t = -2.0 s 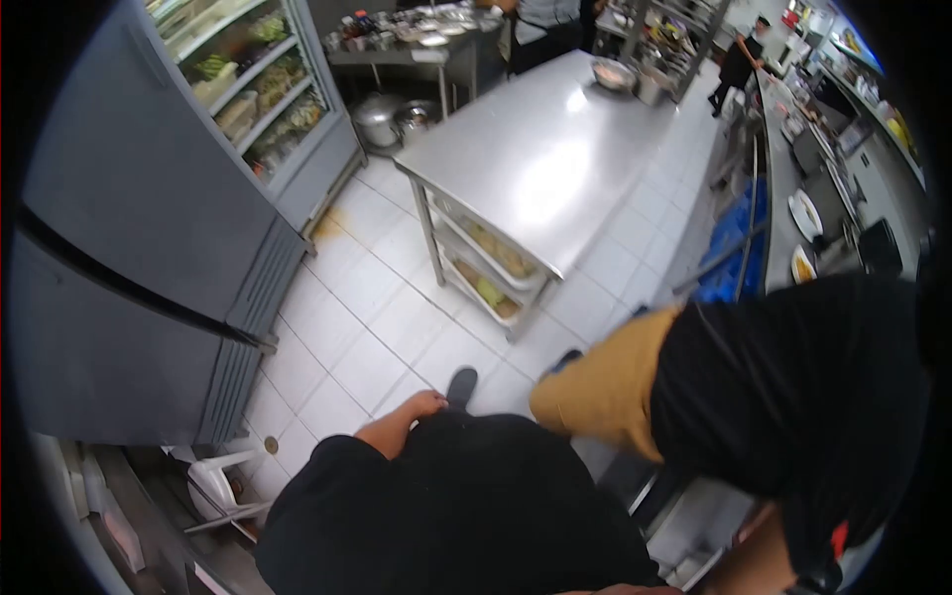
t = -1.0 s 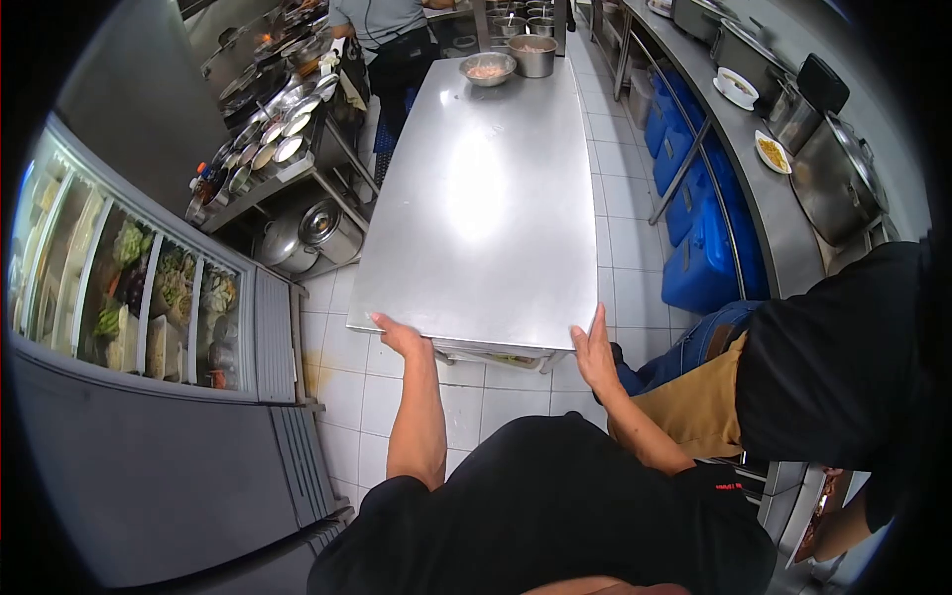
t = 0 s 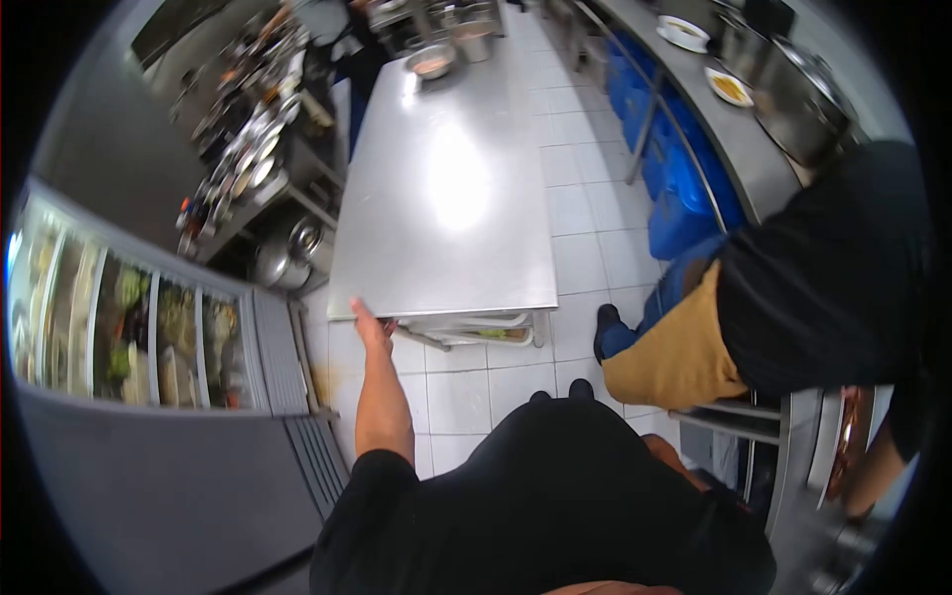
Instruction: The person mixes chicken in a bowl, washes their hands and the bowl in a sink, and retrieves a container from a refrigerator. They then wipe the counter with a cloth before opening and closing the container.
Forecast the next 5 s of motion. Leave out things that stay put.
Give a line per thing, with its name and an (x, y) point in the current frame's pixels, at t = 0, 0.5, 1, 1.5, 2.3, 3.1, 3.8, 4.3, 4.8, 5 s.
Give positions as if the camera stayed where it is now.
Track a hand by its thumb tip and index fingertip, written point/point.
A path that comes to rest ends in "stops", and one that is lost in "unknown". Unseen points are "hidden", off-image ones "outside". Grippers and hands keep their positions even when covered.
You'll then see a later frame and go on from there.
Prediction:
left hand: (352, 297)/(368, 300) (352, 300)/(369, 304) (357, 302)/(364, 307) (350, 309)/(347, 323) (346, 308)/(340, 321) (345, 310)/(339, 320) (557, 89)/(554, 85) (553, 11)/(552, 9) (573, 2)/(569, 3) outside
right hand: (621, 445)/(630, 451) (591, 407)/(592, 398) (580, 330)/(584, 322) (558, 284)/(561, 281) (582, 306)/(584, 301) (614, 256)/(612, 255) (620, 107)/(617, 106) (612, 46)/(615, 47) (616, 6)/(625, 4) (592, 1)/outside

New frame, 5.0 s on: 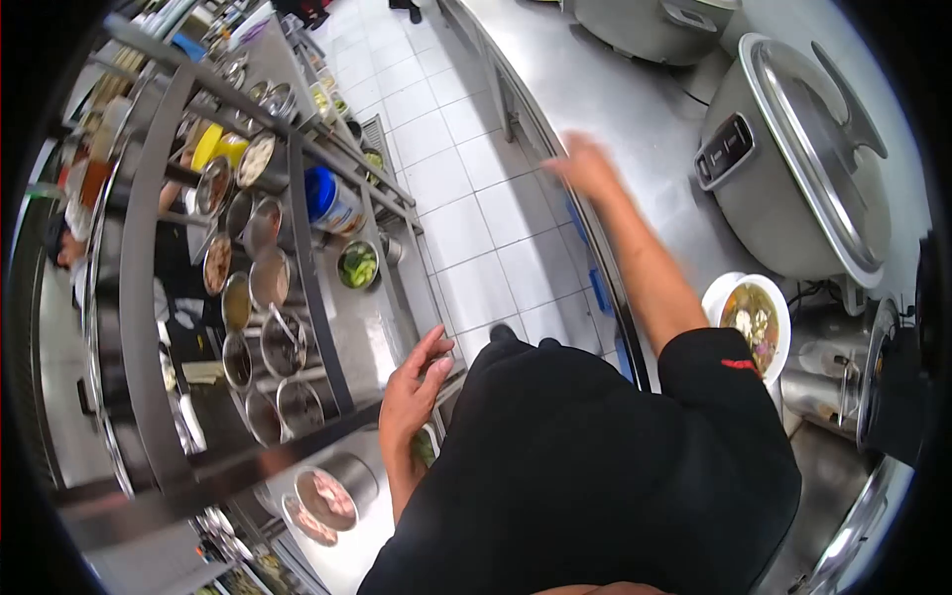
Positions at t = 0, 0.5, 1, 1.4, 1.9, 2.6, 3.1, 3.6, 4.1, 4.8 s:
purple cloth: hidden hidden hidden (253, 31) (253, 31) (253, 31) (253, 31) (244, 41) (217, 70) (212, 91)
left hand: (450, 361)/(440, 327) (367, 144)/(366, 130) (400, 36)/(402, 37) (351, 23)/(341, 35) (307, 30)/(299, 41) (291, 43)/(275, 56) (281, 41)/(269, 54) (263, 25)/(258, 35) (284, 21)/(285, 28) (297, 20)/(301, 26)
right hand: (544, 162)/(560, 133) (481, 152)/(485, 147) (457, 16)/(457, 15) (417, 6)/(418, 5) (437, 40)/(443, 46) (389, 13)/(394, 15) (277, 18)/(274, 19) (238, 39)/(234, 41) (217, 72)/(213, 72) (215, 90)/(210, 94)

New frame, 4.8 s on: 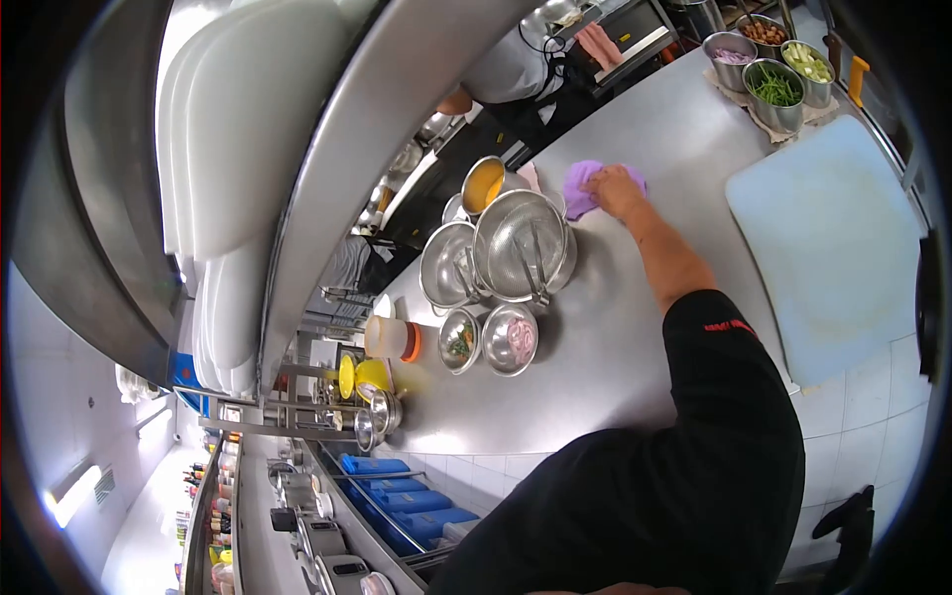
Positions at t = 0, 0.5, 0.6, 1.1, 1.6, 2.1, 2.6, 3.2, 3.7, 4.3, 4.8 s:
purple cloth: (598, 186) (613, 284) (613, 312) (494, 416) (444, 391) (408, 457) (428, 390) (455, 396) (483, 407) stops
clear plastic container of red sauce: (387, 338) (387, 338) (387, 338) (387, 338) (387, 338) (387, 338) (387, 338) (386, 339) (406, 346) (412, 399) (409, 405)
round orange lid: (411, 342) (411, 342) (411, 342) (411, 342) (411, 342) (411, 342) (411, 342) (411, 342) (422, 362) (463, 409) (416, 366)
left hand: (537, 503)/(543, 496) (564, 517)/(571, 510) (570, 517)/(577, 510) (527, 531)/(534, 525) (544, 569)/(544, 563) (500, 548)/(503, 543) (428, 495)/(436, 490) (351, 357)/(364, 350) (373, 360)/(376, 348) (370, 403)/(377, 394) (371, 410)/(377, 401)
right hand: (595, 199)/(587, 187) (624, 295)/(615, 292) (630, 326)/(619, 322) (504, 428)/(494, 421) (450, 398)/(440, 389) (411, 455)/(409, 457) (409, 379)/(407, 360) (457, 420)/(455, 411) (450, 416)/(452, 408) (433, 395)/(438, 387) (390, 385)/(385, 372)

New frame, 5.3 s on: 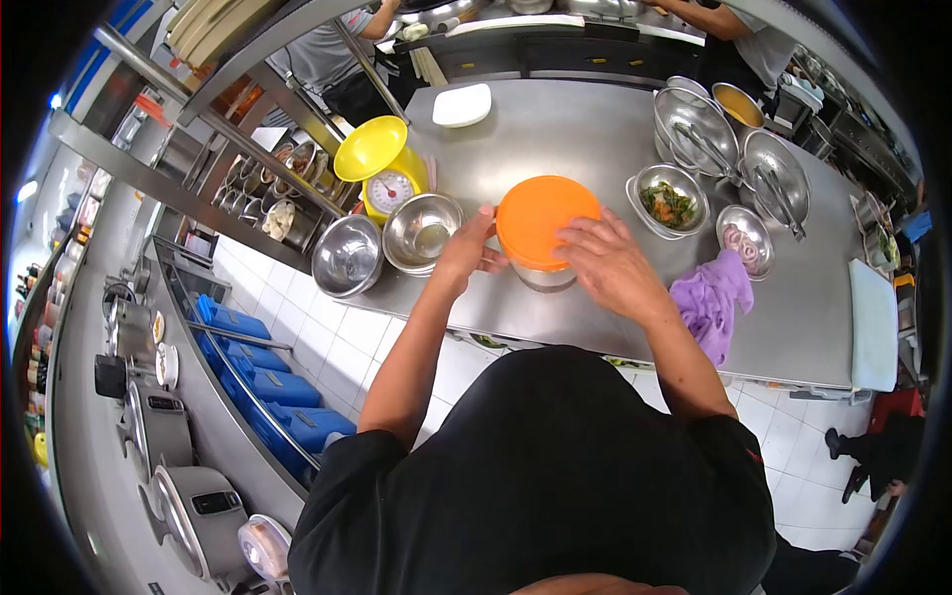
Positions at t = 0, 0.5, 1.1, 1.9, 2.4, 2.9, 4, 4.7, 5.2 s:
left hand: (491, 210)/(499, 217) (500, 204)/(508, 199) (509, 194)/(521, 191) (538, 175)/(541, 188) (538, 177)/(537, 193) (527, 178)/(540, 180) (554, 183)/(564, 182) (595, 204)/(584, 181) (596, 204)/(586, 183)
right hand: (581, 268)/(561, 252) (560, 280)/(548, 237) (558, 276)/(545, 237) (558, 194)/(565, 185) (560, 177)/(568, 185) (546, 249)/(542, 206) unknown

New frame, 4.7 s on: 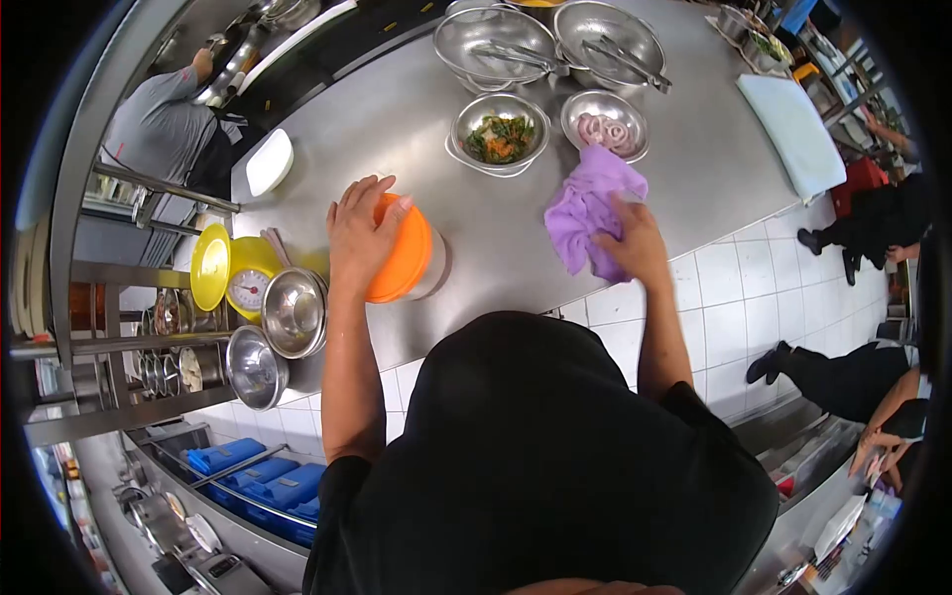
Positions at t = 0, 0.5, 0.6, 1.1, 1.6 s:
purple cloth: (592, 213) (587, 214) (580, 213) stops
right hand: (605, 227)/(613, 202) (601, 200)/(609, 197) (592, 217)/(599, 199) unknown

